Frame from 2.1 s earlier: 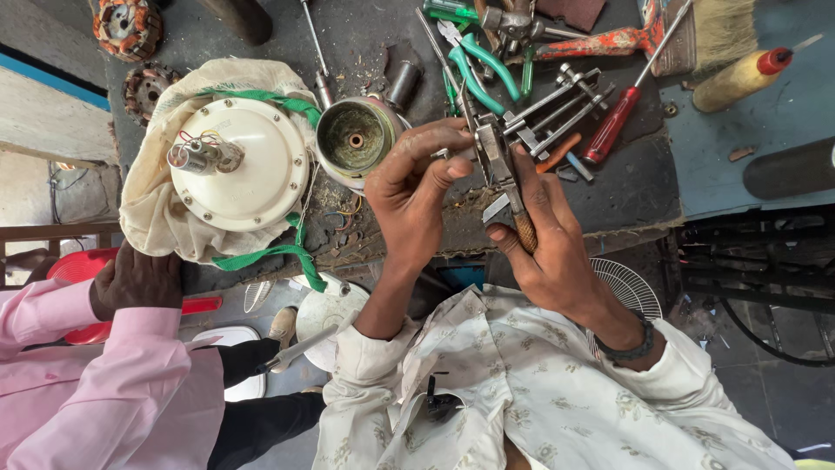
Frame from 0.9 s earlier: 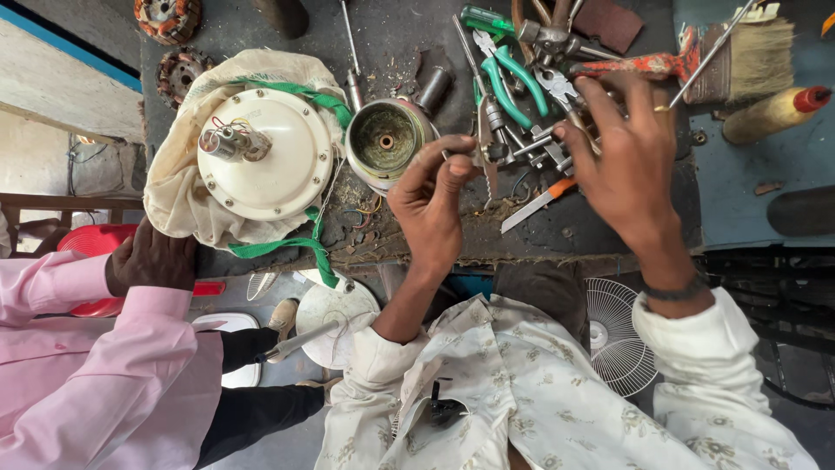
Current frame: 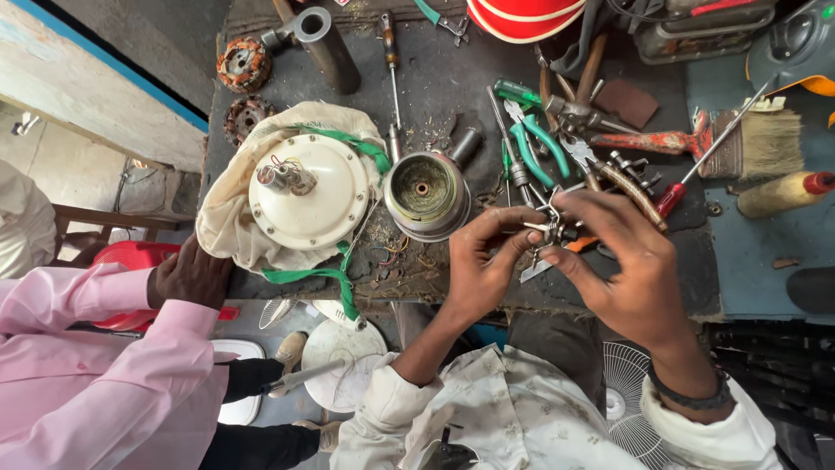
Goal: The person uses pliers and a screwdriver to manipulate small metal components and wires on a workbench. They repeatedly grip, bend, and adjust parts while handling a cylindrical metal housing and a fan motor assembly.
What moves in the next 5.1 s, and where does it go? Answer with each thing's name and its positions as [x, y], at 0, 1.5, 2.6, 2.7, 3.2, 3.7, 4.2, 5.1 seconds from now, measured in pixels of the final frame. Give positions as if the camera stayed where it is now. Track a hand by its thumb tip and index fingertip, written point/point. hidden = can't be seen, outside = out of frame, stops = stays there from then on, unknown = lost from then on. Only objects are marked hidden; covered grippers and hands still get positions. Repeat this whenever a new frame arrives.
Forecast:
brown-handled combination pliers: [608, 175] [608, 175] [608, 175] [608, 175] [608, 175] [598, 179] [678, 169] [553, 235]
metal mixer blade assembly with shaft: [552, 227] [550, 243] [544, 225] [549, 228] [535, 242] [511, 234] [516, 212] [521, 195]
left hand: [534, 233]/[538, 217] [534, 253]/[539, 230] [519, 227]/[527, 216] [525, 230]/[528, 218] [524, 243]/[543, 217] [504, 234]/[522, 215] [519, 226]/[522, 195] [528, 206]/[512, 168]
right hand: [550, 254]/[566, 206] [547, 261]/[556, 222] [563, 235]/[571, 215] [567, 232]/[577, 216] [558, 244]/[562, 232] [577, 211]/[613, 160] [674, 220]/[670, 176] [531, 278]/[542, 240]

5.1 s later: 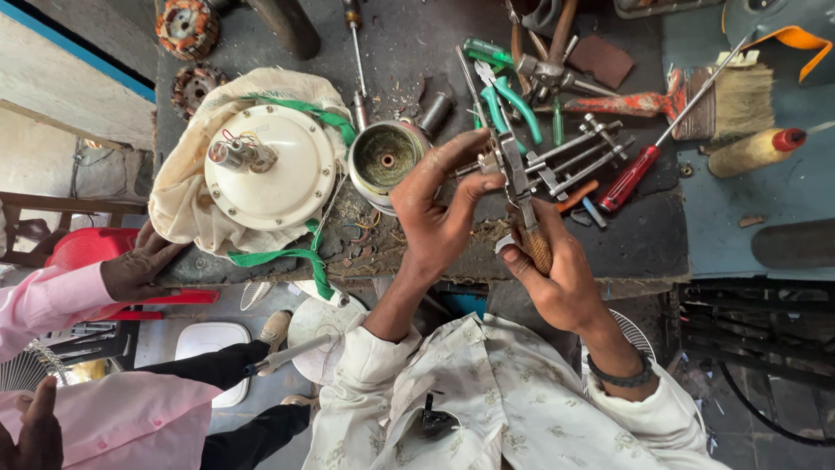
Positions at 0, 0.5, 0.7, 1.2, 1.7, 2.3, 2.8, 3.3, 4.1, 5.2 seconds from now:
brown-handled combination pliers: [524, 202] [521, 203] [522, 204] [522, 201] [564, 164] [550, 189] [550, 190] [544, 212] [541, 205] [535, 199]
metal mixer blade assembly with shaft: [491, 161] [486, 163] [486, 165] [472, 168] [475, 167] [491, 166] [492, 166] [525, 173] [513, 163] [496, 170]
left hand: [496, 173]/[478, 132] [485, 173]/[469, 137] [483, 167]/[474, 140] [440, 139]/[476, 144] [445, 125]/[481, 146] [482, 119]/[516, 138] [491, 114]/[519, 149] [557, 175]/[537, 126] [508, 172]/[531, 152] [478, 159]/[489, 184]
right hand: [504, 249]/[515, 208] [499, 250]/[519, 202] [502, 248]/[521, 201] [503, 244]/[521, 199] [573, 204]/[605, 132] [566, 197]/[575, 141] [562, 195]/[574, 158] [516, 263]/[512, 222] [523, 253]/[522, 210] [522, 241]/[540, 186]

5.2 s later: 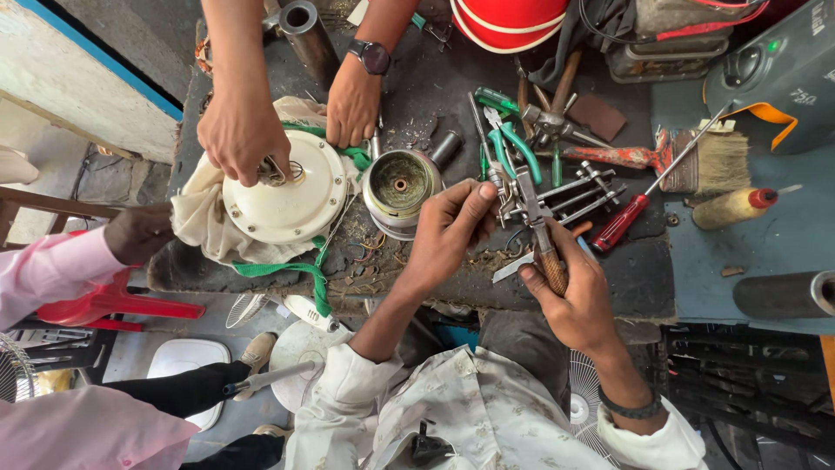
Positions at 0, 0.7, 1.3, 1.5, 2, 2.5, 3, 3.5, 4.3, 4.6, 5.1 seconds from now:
brown-handled combination pliers: [539, 227] [542, 226] [541, 227] [544, 223] [540, 225] [539, 225] [541, 223] [538, 225] [535, 227] [548, 226] [548, 197]
metal mixer blade assembly with shaft: [505, 198] [511, 189] [514, 192] [514, 186] [511, 189] [510, 190] [514, 186] [512, 187] [508, 194] [514, 219] [500, 215]
left hand: [489, 186]/[497, 210] [492, 193]/[500, 189] [495, 199]/[495, 184] [490, 194]/[500, 209] [493, 196]/[495, 194] [494, 200]/[497, 189] [501, 199]/[497, 183] [496, 197]/[494, 181] [493, 189]/[501, 205] [478, 200]/[493, 194] [484, 209]/[490, 186]
right hand: [524, 266]/[543, 217] [524, 266]/[536, 218] [521, 268]/[531, 222] [522, 264]/[537, 215] [519, 263]/[534, 217] [519, 265]/[533, 220] [518, 264]/[533, 219] [515, 265]/[525, 226] [514, 267]/[526, 225] [526, 257]/[526, 236] [521, 236]/[529, 210]

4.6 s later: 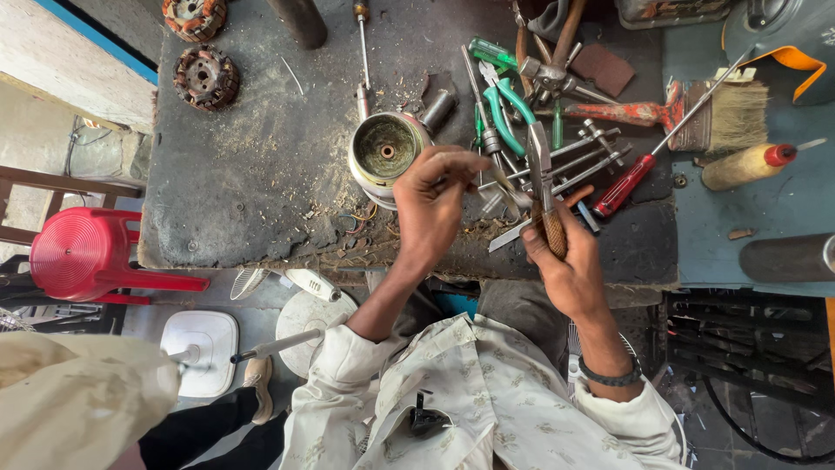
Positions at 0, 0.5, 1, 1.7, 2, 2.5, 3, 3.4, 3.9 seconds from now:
brown-handled combination pliers: [545, 193] [540, 157] [554, 172] [536, 196] [529, 195] [524, 194] [535, 191] [537, 187] [531, 174]
metal mixer blade assembly with shaft: [509, 187] [494, 182] [497, 168] [513, 172] [505, 155] [502, 159] [498, 166] [512, 176] [506, 127]
left hand: [470, 168]/[485, 160] [478, 177]/[484, 151] [482, 171]/[485, 152] [491, 153]/[501, 180] [492, 165]/[491, 149] [489, 169]/[487, 150] [477, 170]/[485, 156] [492, 172]/[472, 144] [492, 129]/[496, 141]
right hand: [522, 227]/[522, 204] [518, 204]/[525, 176] [533, 214]/[555, 163] [513, 225]/[544, 173] [507, 229]/[527, 181] [506, 232]/[527, 184] [515, 227]/[527, 187] [520, 216]/[546, 178] [514, 209]/[530, 177]

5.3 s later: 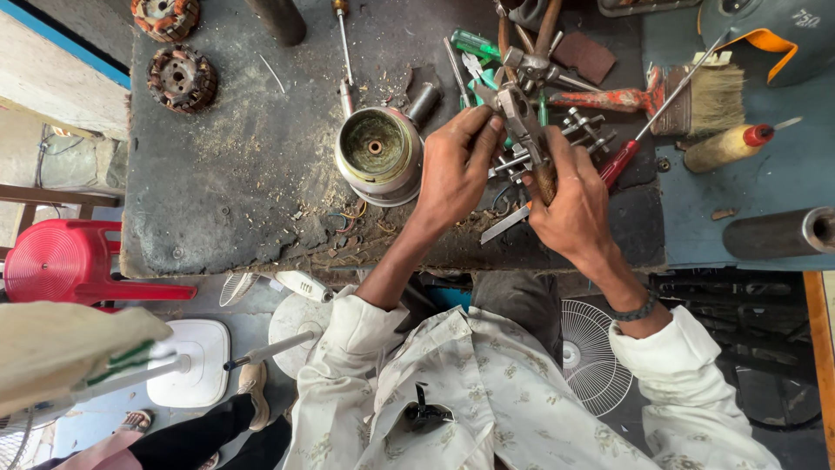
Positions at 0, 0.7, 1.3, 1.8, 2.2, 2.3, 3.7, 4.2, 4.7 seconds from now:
brown-handled combination pliers: [532, 144] [569, 144] [563, 133] stops
metal mixer blade assembly with shaft: [505, 104] [469, 132] [453, 150] [450, 181] hidden hidden [475, 141] [478, 135] [482, 134]
small green-handled screwdriver: [543, 98] hidden hidden hidden hidden hidden [530, 186] stops
left hand: [498, 122]/[498, 127] [472, 145]/[476, 164] [454, 171]/[457, 168] [468, 188]/[454, 196] [687, 382]/[657, 323] [703, 413]/[670, 353] [470, 160]/[447, 112] [465, 148]/[480, 137] [476, 145]/[483, 127]
right hand: [528, 176]/[548, 125] [552, 191]/[594, 137] [454, 131]/[448, 114] [487, 161]/[463, 130] [461, 115]/[456, 94] [463, 104]/[466, 87] [525, 189]/[518, 154] [528, 190]/[522, 160] [533, 187]/[525, 161]

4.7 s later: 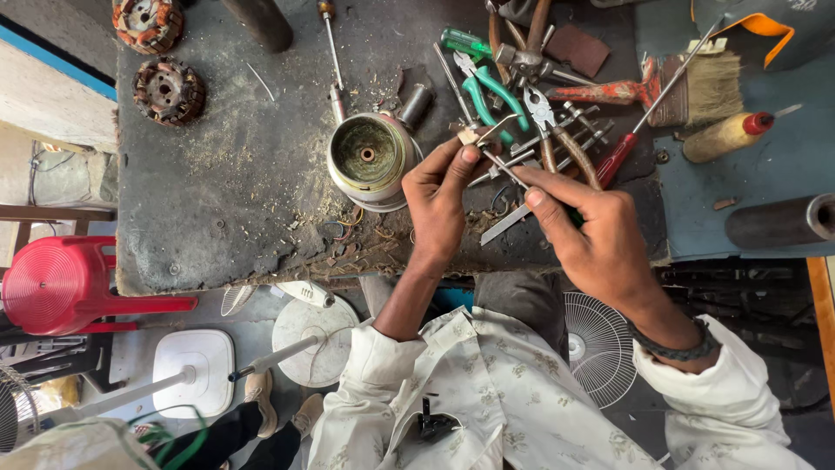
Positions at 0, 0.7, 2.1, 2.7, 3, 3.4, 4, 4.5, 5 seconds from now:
metal mixer blade assembly with shaft: [478, 140] [474, 141] [462, 142] [459, 147] [455, 146] [458, 148] [459, 149] stops
small green-handled screwdriver: [535, 191] [523, 189] [514, 191] [510, 197] [502, 194] [505, 194] [503, 192] [505, 193] [506, 199]
left hand: [473, 152]/[479, 133] [469, 155]/[470, 133] [452, 152]/[469, 135] [447, 160]/[465, 139] [446, 161]/[460, 142] [451, 165]/[466, 147] [452, 166]/[465, 144] [458, 167]/[463, 142] [459, 165]/[468, 143]
right hand: [532, 194]/[523, 167] [518, 192]/[513, 167] [514, 198]/[504, 164] [516, 206]/[504, 172] [498, 199]/[495, 164] [503, 203]/[498, 168] [505, 202]/[501, 168] [505, 204]/[503, 167] [519, 198]/[497, 170]

